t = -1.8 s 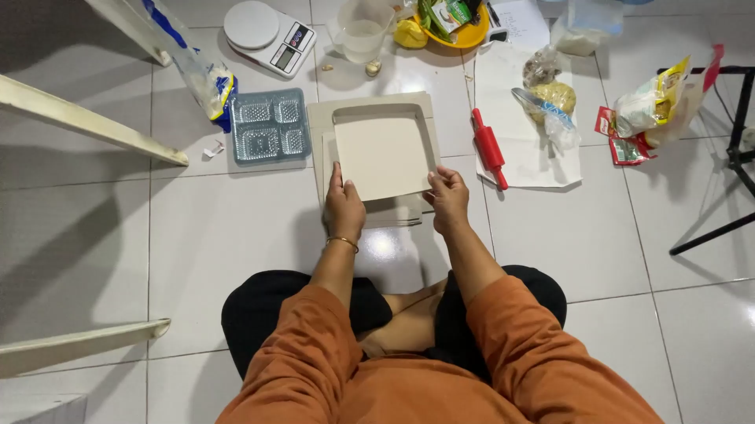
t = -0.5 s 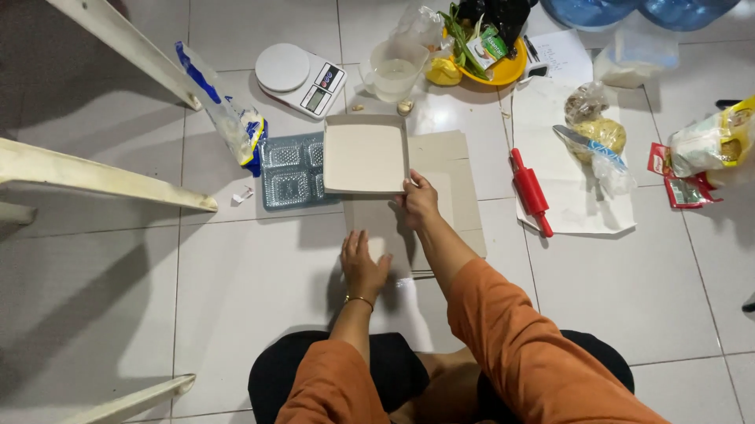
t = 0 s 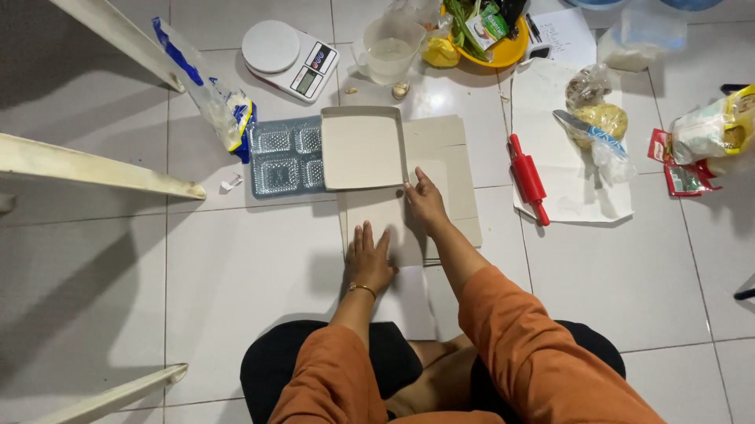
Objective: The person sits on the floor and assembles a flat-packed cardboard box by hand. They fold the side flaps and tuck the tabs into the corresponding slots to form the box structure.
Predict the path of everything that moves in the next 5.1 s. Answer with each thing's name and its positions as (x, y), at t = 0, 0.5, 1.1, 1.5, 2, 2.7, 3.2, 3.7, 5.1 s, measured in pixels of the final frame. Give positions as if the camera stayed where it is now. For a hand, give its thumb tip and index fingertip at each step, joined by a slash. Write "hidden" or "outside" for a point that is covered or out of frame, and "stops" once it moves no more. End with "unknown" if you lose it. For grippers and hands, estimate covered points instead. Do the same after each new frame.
assembled shallow cardboard box: (363, 148) (362, 150) (362, 150) (362, 150) (362, 150) (362, 150) (348, 146) (345, 141) (307, 141)
large cardboard box blank with two holes: (422, 171) (422, 171) (435, 182) (434, 175) (432, 188) (471, 157) (511, 148) (489, 192) (408, 244)
left hand: (397, 270)/(387, 231) (393, 268)/(389, 238) (369, 251)/(332, 226) (370, 252)/(339, 232) (369, 253)/(339, 234) (374, 254)/(342, 231) (354, 179)/(361, 190) (343, 175)/(359, 185) (391, 275)/(393, 240)
right hand: (407, 183)/(418, 167) (419, 231)/(432, 208) (446, 212)/(468, 196) (456, 199)/(474, 204) (450, 202)/(461, 199) (521, 170)/(526, 156) (549, 177)/(554, 172) (528, 210)/(533, 200) (416, 277)/(411, 241)

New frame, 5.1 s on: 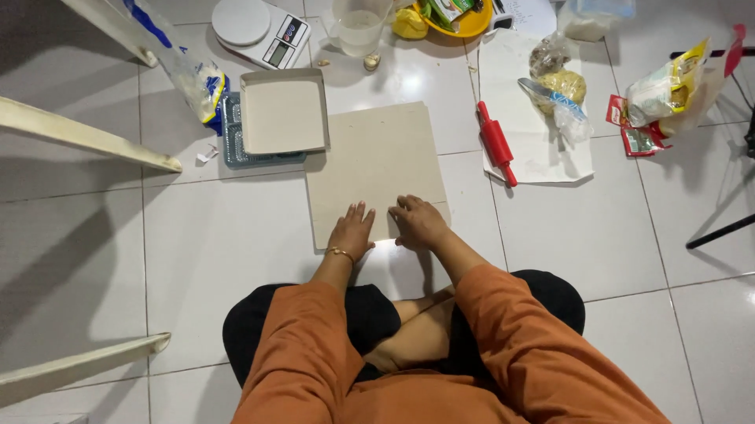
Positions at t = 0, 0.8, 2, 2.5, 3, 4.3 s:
large cardboard box blank with two holes: (375, 175) (386, 173) (391, 169) (388, 168) (390, 165) (391, 156)
left hand: (373, 245)/(373, 210) (392, 243)/(392, 225) (373, 239)/(371, 211) (372, 236)/(372, 212) (364, 231)/(369, 210) (379, 206)/(385, 196)
right hand: (397, 245)/(390, 211) (416, 230)/(417, 222) (403, 229)/(396, 213) (392, 231)/(394, 219) (410, 221)/(405, 212) (407, 196)/(418, 169)

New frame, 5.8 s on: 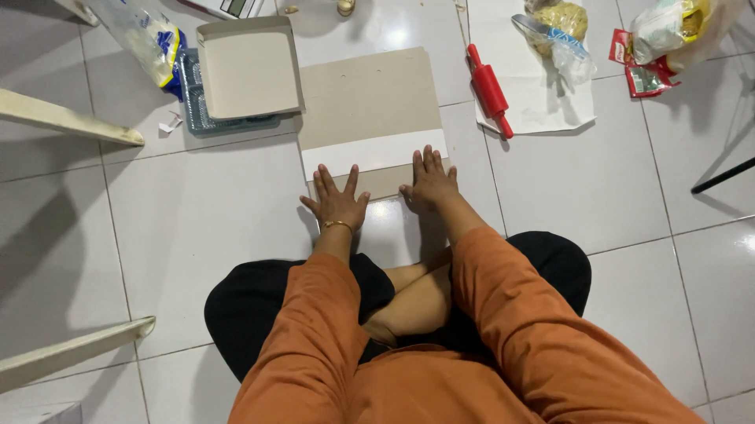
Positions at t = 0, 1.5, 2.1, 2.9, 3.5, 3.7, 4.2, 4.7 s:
large cardboard box blank with two holes: (370, 114) (399, 85) (408, 74) (372, 93) (379, 135) (380, 132) (373, 132) (371, 129)
left hand: (365, 192)/(353, 169) (402, 152)/(377, 118) (377, 139)/(375, 103) (319, 141)/(275, 144) (354, 186)/(365, 174) (337, 183)/(350, 164) (361, 178)/(349, 180) (355, 167)/(343, 142)
right hand: (400, 187)/(417, 155) (406, 151)/(415, 153) (404, 140)/(407, 143) (452, 79)/(454, 88) (403, 188)/(402, 177) (403, 183)/(401, 176) (412, 172)/(409, 167) (406, 156)/(403, 128)

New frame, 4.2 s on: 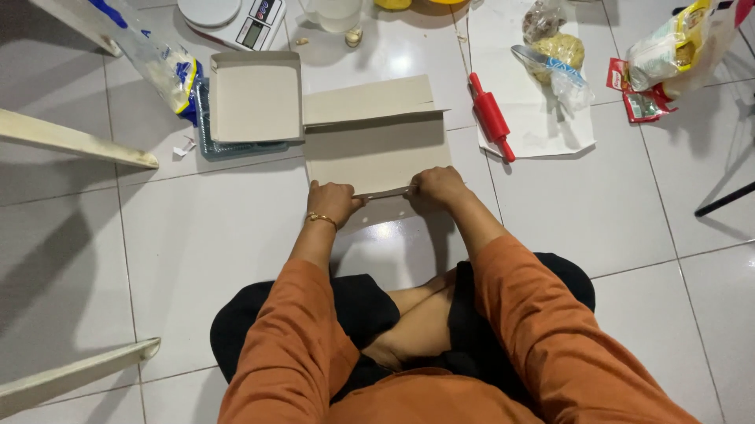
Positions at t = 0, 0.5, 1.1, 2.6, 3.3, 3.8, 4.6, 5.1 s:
large cardboard box blank with two holes: (376, 155) (374, 153) (376, 151) (365, 146) (376, 142) (411, 103) (376, 152) (377, 142)
left hand: (364, 200)/(352, 203) (359, 189)/(346, 165) (381, 209)/(374, 182) (367, 206)/(341, 164) (406, 185)/(406, 159) (404, 193)/(374, 161) (363, 209)/(367, 211) (365, 204)/(369, 200)
right hand: (414, 195)/(412, 190) (408, 179)/(405, 153) (379, 225)/(377, 186) (427, 178)/(442, 159) (430, 183)/(414, 139) (461, 142)/(456, 131) (407, 200)/(400, 188) (407, 199)/(411, 198)

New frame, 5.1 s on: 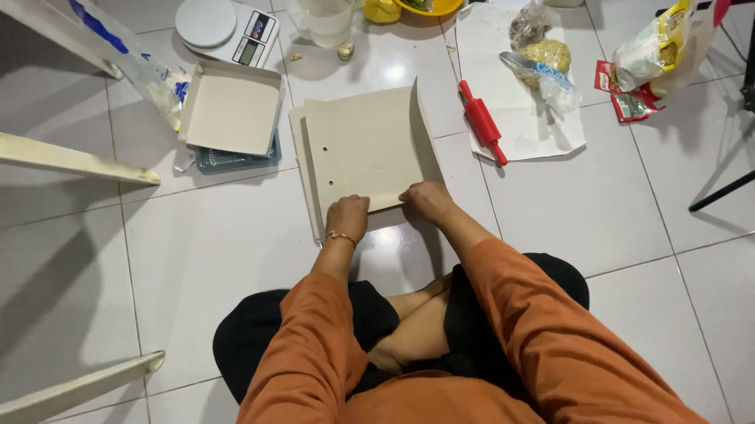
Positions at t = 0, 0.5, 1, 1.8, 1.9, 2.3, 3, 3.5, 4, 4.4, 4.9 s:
large cardboard box blank with two holes: (372, 151) (371, 146) (371, 143) (363, 142) (362, 139) (365, 140) (370, 144) (369, 143) stops
left hand: (362, 212)/(366, 207) (363, 196)/(339, 164) (357, 191)/(358, 174) (375, 207)/(373, 186) (375, 207)/(372, 184) (361, 200)/(323, 167) (366, 196)/(327, 156) (367, 195)/(316, 159) (365, 194)/(312, 161) (356, 194)/(313, 160) (351, 195)/(308, 163)
right hand: (403, 206)/(407, 204) (407, 185)/(407, 166) (395, 173)/(414, 150) (376, 210)/(374, 184) (377, 210)/(375, 183) (401, 185)/(418, 145) (401, 188)/(419, 154) (399, 188)/(424, 159) (366, 222)/(368, 191) (373, 218)/(384, 187) (380, 213)/(397, 182)

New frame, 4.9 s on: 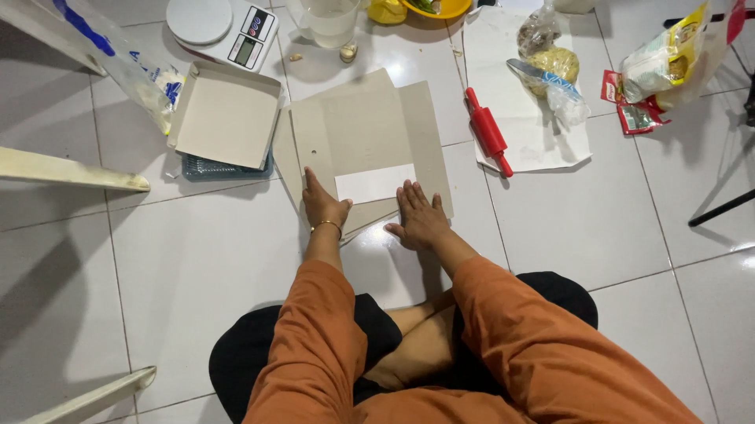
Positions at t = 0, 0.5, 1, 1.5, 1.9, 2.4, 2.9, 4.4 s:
large cardboard box blank with two holes: (368, 144) (366, 144) (390, 123) (369, 76) (383, 148) (353, 165) (360, 163) (360, 161)
left hand: (349, 202)/(306, 169) (342, 199)/(300, 176) (396, 156)/(348, 131) (369, 166)/(377, 157) (315, 184)/(329, 177) (355, 234)/(357, 194) (343, 217)/(350, 210) (374, 222)/(373, 198)
right hand: (381, 223)/(398, 190) (405, 188)/(420, 161) (424, 162)/(428, 160) (388, 199)/(424, 165) (428, 154)/(438, 161) (376, 209)/(370, 197) (390, 204)/(383, 193) (381, 189)/(385, 174)

